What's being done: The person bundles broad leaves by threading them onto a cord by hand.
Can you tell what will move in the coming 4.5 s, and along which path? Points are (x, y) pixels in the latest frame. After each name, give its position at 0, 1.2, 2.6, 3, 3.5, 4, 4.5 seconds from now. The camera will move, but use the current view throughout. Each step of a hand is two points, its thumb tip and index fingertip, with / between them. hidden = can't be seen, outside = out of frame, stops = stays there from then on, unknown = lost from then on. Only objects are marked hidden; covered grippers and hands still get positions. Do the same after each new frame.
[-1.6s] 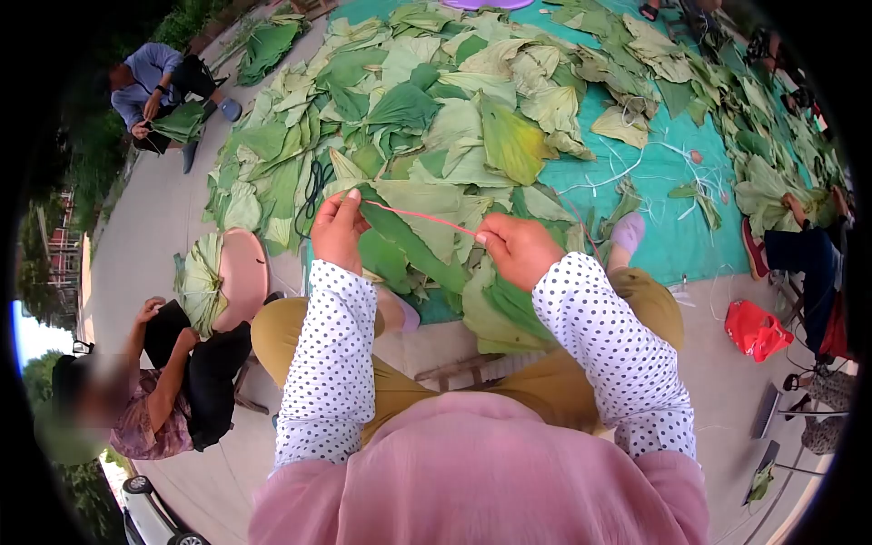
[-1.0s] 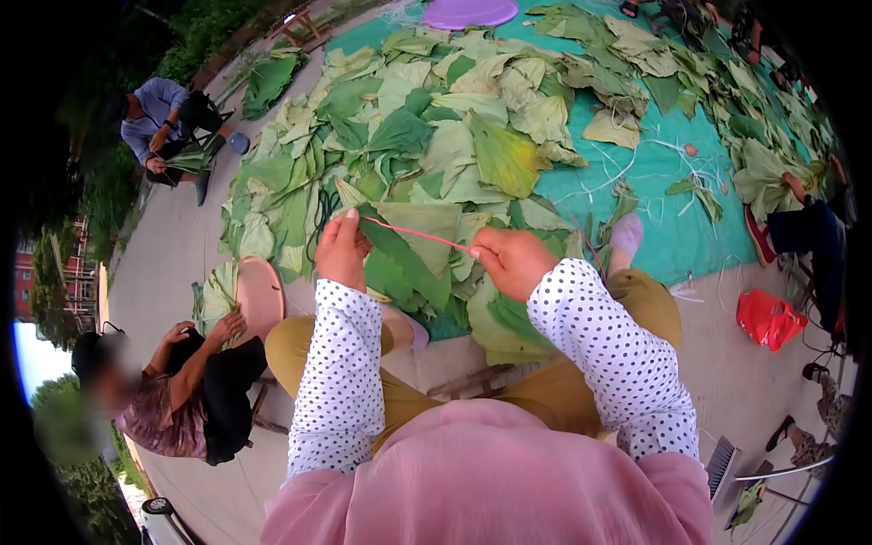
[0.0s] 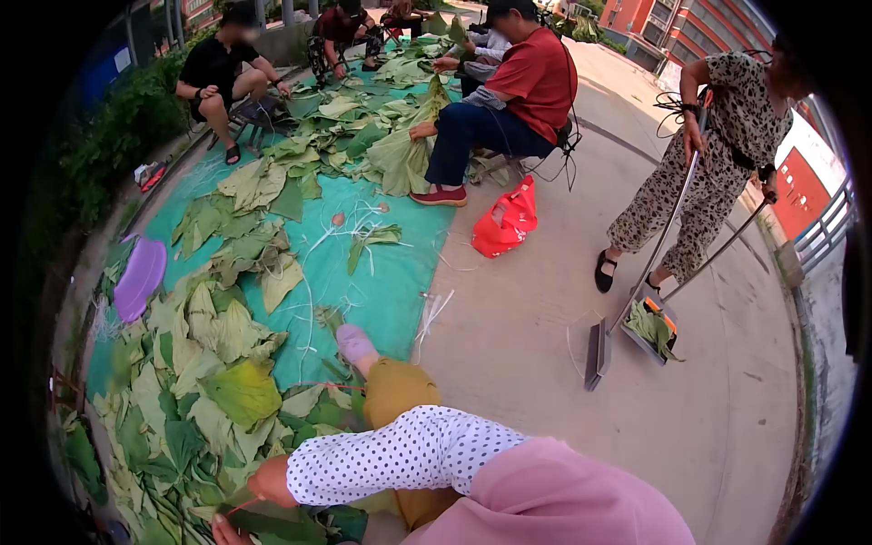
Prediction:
pink threading needle with cord: (243, 505) (271, 515) (253, 505) (251, 523) (255, 533) (273, 518) (260, 540)
dark green broad leaf: (279, 525) (357, 479) (356, 480) (356, 480) (356, 480) (356, 480) hidden
broad leaf with pale veined underside: (242, 511) (242, 511) (287, 477) (258, 511) (254, 529) (298, 515) (334, 515)
left hand: (226, 519)/(223, 514) (250, 531)/(248, 524) (300, 513)/(299, 517) outside outside (267, 525)/(262, 521) (292, 527)/(282, 510)
right hand: (270, 498)/(269, 492) (358, 451)/(353, 455) (284, 494)/(289, 493) (283, 503)/(289, 501) (284, 510)/(289, 506) (284, 508)/(288, 502) (288, 517)/(270, 519)

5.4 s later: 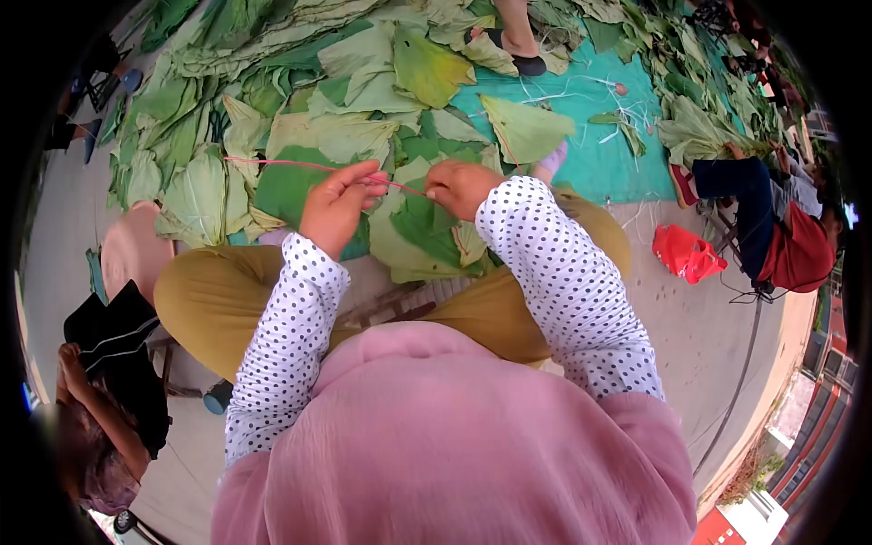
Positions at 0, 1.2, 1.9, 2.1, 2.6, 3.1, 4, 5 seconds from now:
pink threading needle with cord: (327, 168) (331, 168) (319, 145) (319, 145) (312, 158) (334, 162) (379, 136) (335, 129)
round green broad leaf: (292, 184) (292, 184) (292, 184) (295, 158) (268, 172) (291, 180) (370, 131) (389, 192)
left hand: (360, 186)/(376, 165) (361, 190)/(373, 168) (283, 170)/(261, 155) (280, 171)/(270, 165) (247, 162)/(242, 148) (243, 146)/(245, 141) (295, 106)/(294, 108) (286, 107)/(275, 99)
right hand: (444, 204)/(441, 196) (458, 235)/(453, 222) (384, 164)/(383, 171) (385, 164)/(385, 171) (391, 182)/(393, 185) (425, 187)/(420, 169) (831, 236)/(815, 205) (384, 159)/(382, 156)

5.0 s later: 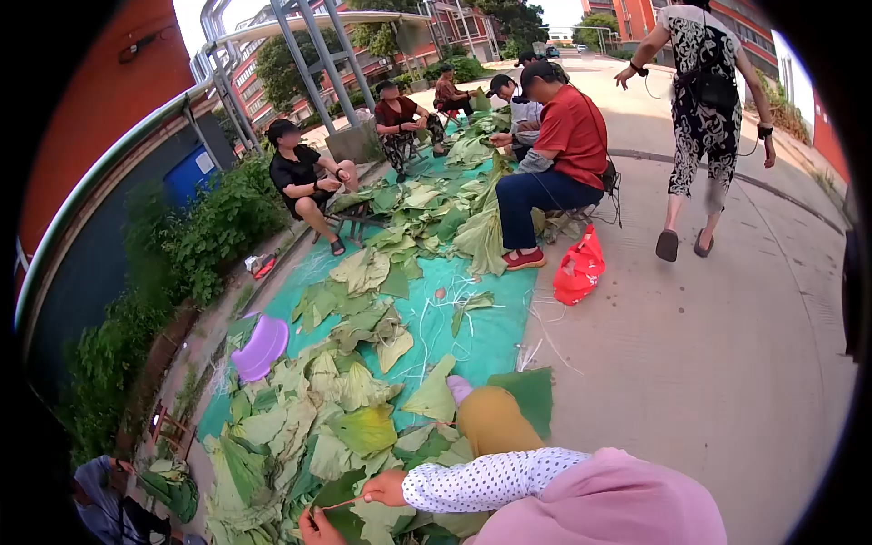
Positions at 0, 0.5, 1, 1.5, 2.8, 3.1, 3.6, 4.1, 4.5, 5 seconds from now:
pink threading needle with cord: (341, 504) (350, 519) (360, 536) (364, 540) (380, 529) (392, 529) (384, 536) (385, 544) outside (387, 544)
round green broad leaf: (341, 507) (358, 531) outside outside outside (414, 544) (432, 535) (452, 536) (452, 523) (452, 523)
left hand: (316, 510)/(310, 510) (326, 531)/(324, 529) outside outside (378, 538)/(371, 533) (379, 543)/(371, 538) (408, 537)/(395, 525) (407, 539)/(401, 527) (404, 539)/(396, 530) (400, 541)/(393, 533)
right hand: (366, 498)/(368, 497) (375, 513)/(376, 512) (388, 530)/(388, 531) (391, 533)/(392, 534) (382, 529)/(385, 526) (413, 526)/(412, 523) (404, 517)/(393, 504) (437, 510)/(430, 508) (429, 470)/(414, 461) (407, 257)/(401, 226)

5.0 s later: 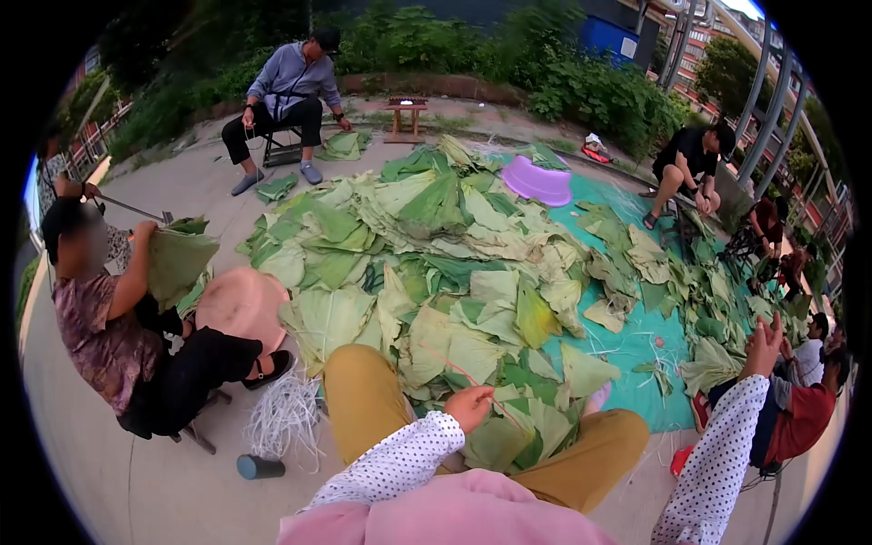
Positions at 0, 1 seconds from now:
right hand: (752, 329)/(767, 314) (607, 403)/(610, 399)

